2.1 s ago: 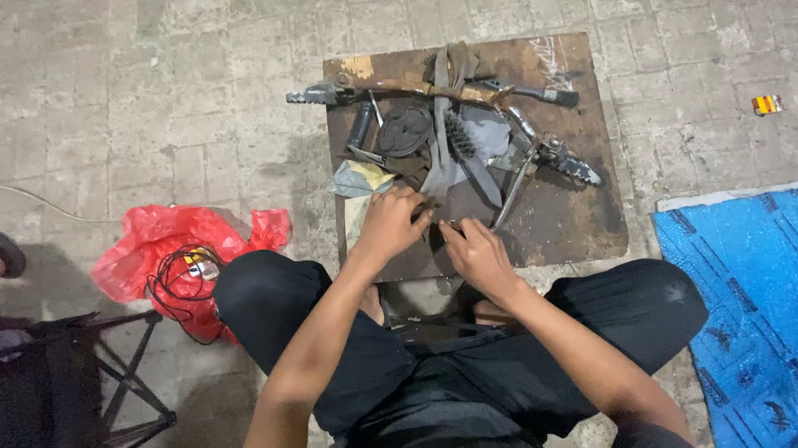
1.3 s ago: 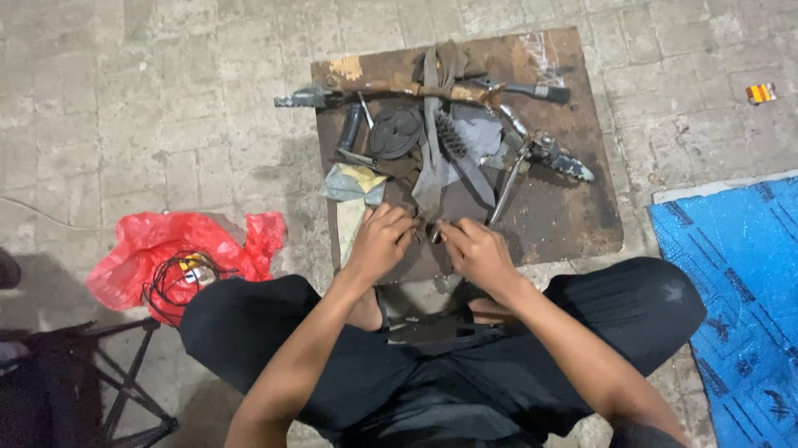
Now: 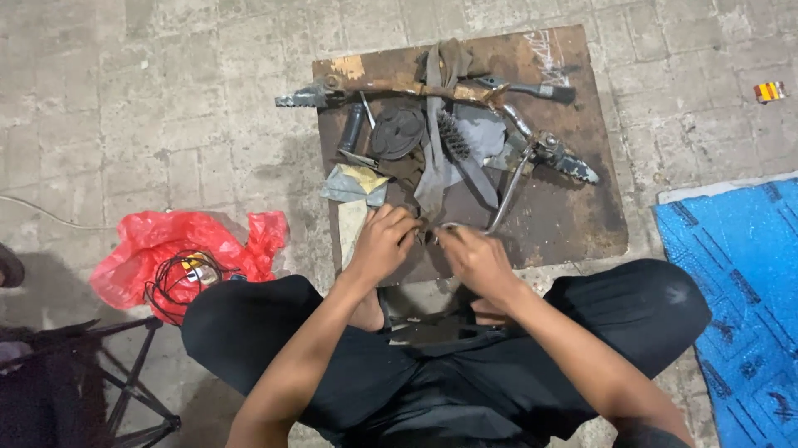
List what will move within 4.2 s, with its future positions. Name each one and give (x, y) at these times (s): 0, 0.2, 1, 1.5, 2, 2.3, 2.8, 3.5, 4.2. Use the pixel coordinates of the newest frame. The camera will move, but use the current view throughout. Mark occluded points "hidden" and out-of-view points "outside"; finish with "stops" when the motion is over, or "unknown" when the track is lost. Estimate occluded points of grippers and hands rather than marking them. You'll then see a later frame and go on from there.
small dark piece of sandpaper: (438, 228) (427, 242) (429, 239) (438, 225) (436, 222) (437, 222) (428, 227) (430, 226) (435, 233)

